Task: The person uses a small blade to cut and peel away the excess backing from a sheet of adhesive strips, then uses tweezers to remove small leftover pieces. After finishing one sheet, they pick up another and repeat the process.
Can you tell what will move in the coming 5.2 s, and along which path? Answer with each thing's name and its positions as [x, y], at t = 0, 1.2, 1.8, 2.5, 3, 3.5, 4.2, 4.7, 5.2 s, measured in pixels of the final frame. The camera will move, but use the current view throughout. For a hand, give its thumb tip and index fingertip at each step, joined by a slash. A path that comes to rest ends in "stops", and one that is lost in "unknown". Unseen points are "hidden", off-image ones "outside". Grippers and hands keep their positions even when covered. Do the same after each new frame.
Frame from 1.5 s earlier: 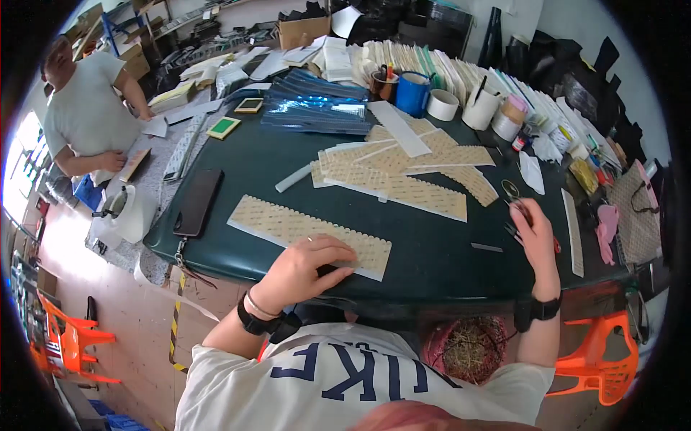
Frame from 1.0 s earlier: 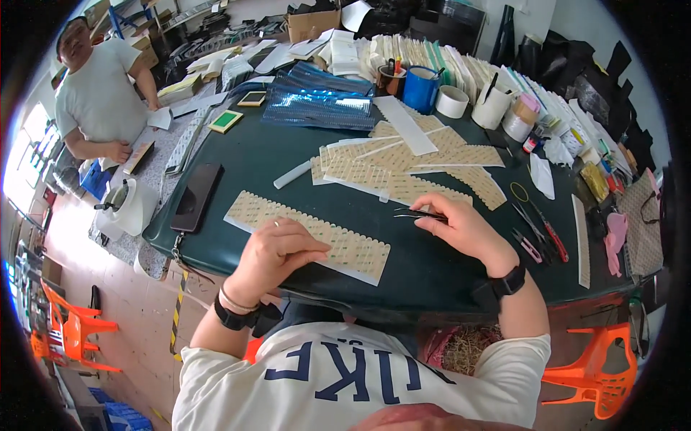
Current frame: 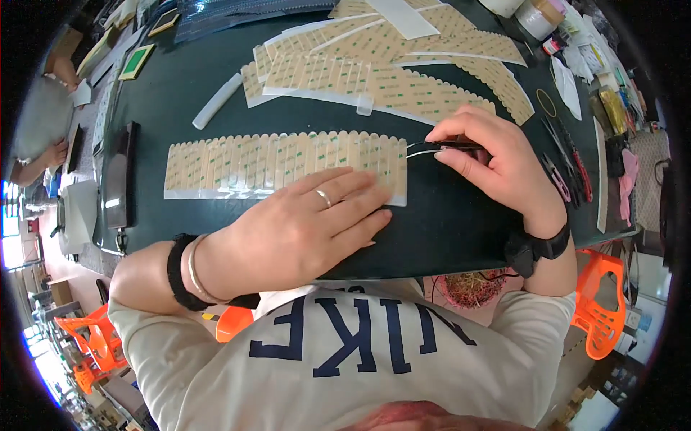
black curved tweezers: [445, 147] [424, 148] [425, 170] [426, 168] [424, 143] [451, 80] [411, 213] [426, 208] [473, 149]
left hand: [353, 242]/[378, 211] [347, 250]/[373, 223] [349, 249]/[373, 223] [340, 250]/[370, 225] [346, 251]/[373, 225] [350, 241]/[373, 219] [359, 236]/[363, 220] [366, 227]/[367, 211] [370, 240]/[367, 219]
right hand: [440, 157]/[434, 139] [436, 158]/[428, 143] [426, 177]/[416, 162] [427, 173]/[417, 160] [433, 151]/[428, 136] [451, 91]/[441, 76] [400, 229]/[385, 220] [426, 228]/[410, 217] [447, 170]/[443, 155]

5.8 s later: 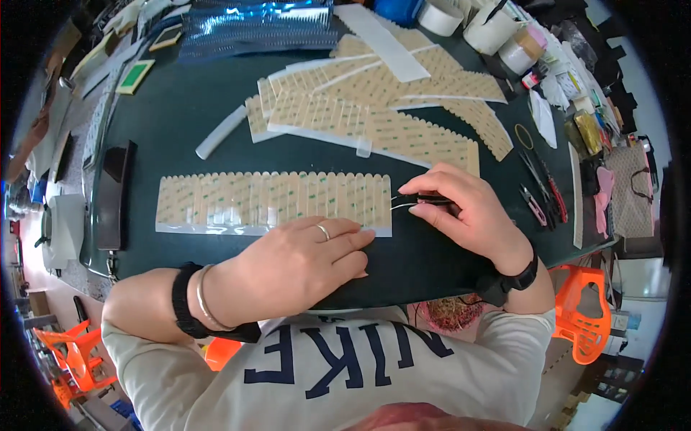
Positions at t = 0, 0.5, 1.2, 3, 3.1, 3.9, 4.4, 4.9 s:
black curved tweezers: [425, 199] [412, 204] [401, 204] [397, 190] [398, 185] [431, 190] [414, 212] [418, 211]
right hand: [414, 216]/[405, 198] [410, 212]/[399, 194] [410, 212]/[399, 195] [411, 197]/[401, 183] [412, 192]/[403, 177] [424, 200]/[413, 183] [410, 220]/[397, 206] [415, 222]/[401, 205]

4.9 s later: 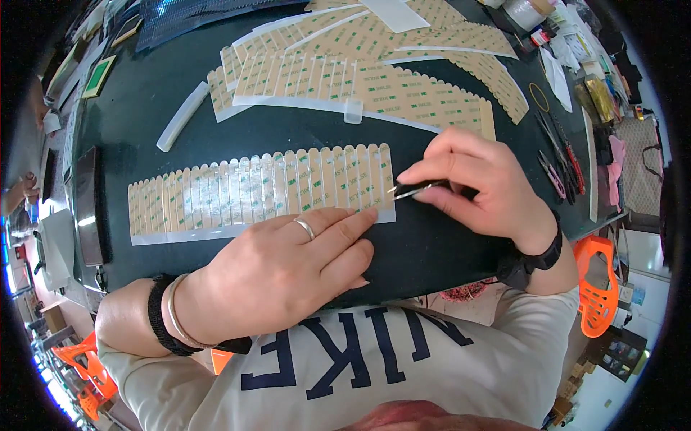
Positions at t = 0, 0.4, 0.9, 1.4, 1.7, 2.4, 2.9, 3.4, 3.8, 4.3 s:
black curved tweezers: [423, 186] [424, 201] [494, 73] [403, 189] [396, 153] hidden hidden hidden [456, 154] [417, 150]
left hand: [352, 282]/[356, 248] [354, 282]/[356, 248] [349, 271]/[352, 241] [349, 263]/[355, 235] [348, 262]/[356, 236] [349, 263]/[350, 239] [339, 268]/[352, 240] [346, 276]/[365, 243] [356, 268]/[371, 217] [358, 284]/[368, 225]
right hand: [421, 199]/[403, 180] [422, 211]/[400, 201] [483, 94]/[482, 70] [410, 196]/[394, 182] [425, 163]/[402, 151] [575, 278]/[579, 276] [469, 259]/[469, 250] [543, 253]/[543, 249] [456, 157]/[440, 127] [413, 163]/[394, 143]

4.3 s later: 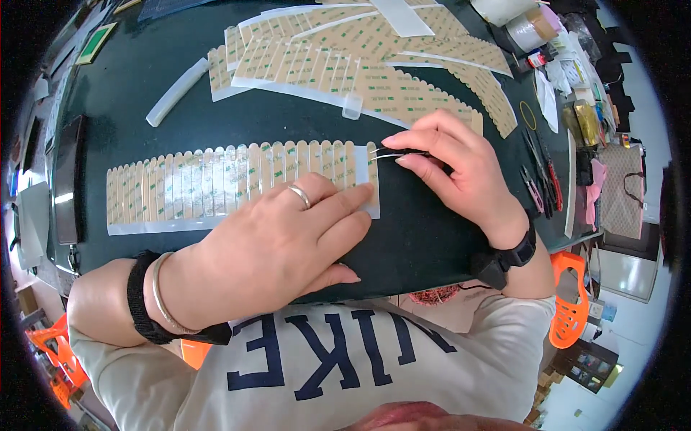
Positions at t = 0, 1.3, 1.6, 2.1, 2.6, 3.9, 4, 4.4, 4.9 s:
black curved tweezers: [408, 153] [414, 164] [401, 166] [415, 169] [408, 177] [425, 149] [421, 150] [389, 235] [424, 169]
left hand: [341, 281]/[355, 222] [337, 279]/[348, 224] [337, 278]/[350, 223] [337, 280]/[351, 227] [338, 281]/[350, 229] [338, 283]/[349, 229] [337, 281]/[350, 231] [358, 260]/[366, 225] [327, 280]/[343, 256]
right hand: [403, 165]/[387, 144] [408, 174]/[397, 156] [408, 174]/[395, 157] [412, 174]/[400, 157] [418, 183]/[405, 168] [433, 163]/[424, 148] [431, 159]/[425, 143] [401, 227]/[394, 222] [415, 185]/[403, 162]

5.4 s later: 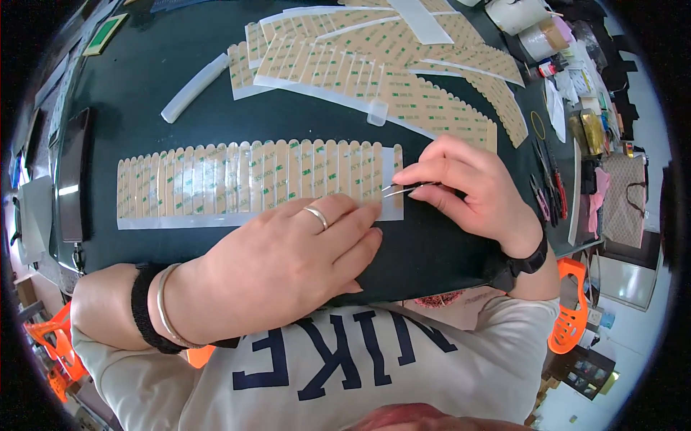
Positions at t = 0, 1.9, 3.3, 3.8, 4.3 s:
black curved tweezers: [417, 186] [401, 152] [397, 173] [405, 165] [414, 142]
right hand: [414, 196]/[396, 178] [415, 159]/[400, 146] [414, 180]/[399, 167] [410, 172]/[396, 157] [417, 149]/[405, 132]

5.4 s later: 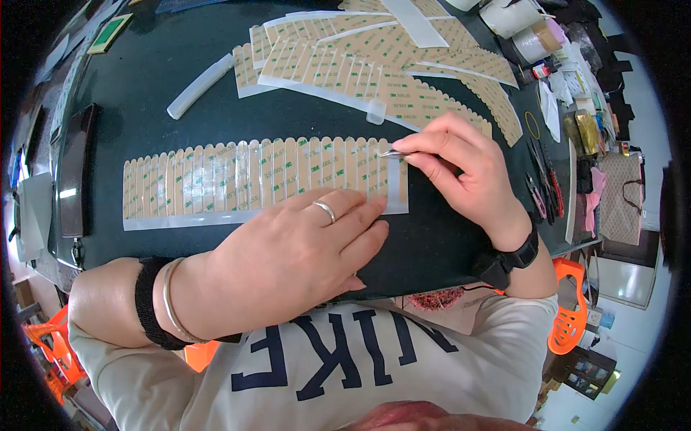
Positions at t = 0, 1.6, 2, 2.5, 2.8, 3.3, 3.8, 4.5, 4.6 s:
black curved tweezers: [404, 154] [414, 143] [413, 137] [453, 106] [432, 149] [448, 149] [438, 170] [443, 210] [459, 208]
small translucent plastic cap: [376, 112] [376, 133] [376, 127] [429, 89] [400, 136] [417, 137] [409, 164] [410, 174] [412, 171]
right hand: [411, 158]/[399, 144] [412, 149]/[401, 134] [415, 145]/[405, 129] [451, 132]/[445, 111] [438, 150]/[436, 142] [449, 157]/[449, 148] [441, 178]/[439, 169] [422, 223]/[422, 221] [438, 213]/[438, 206]

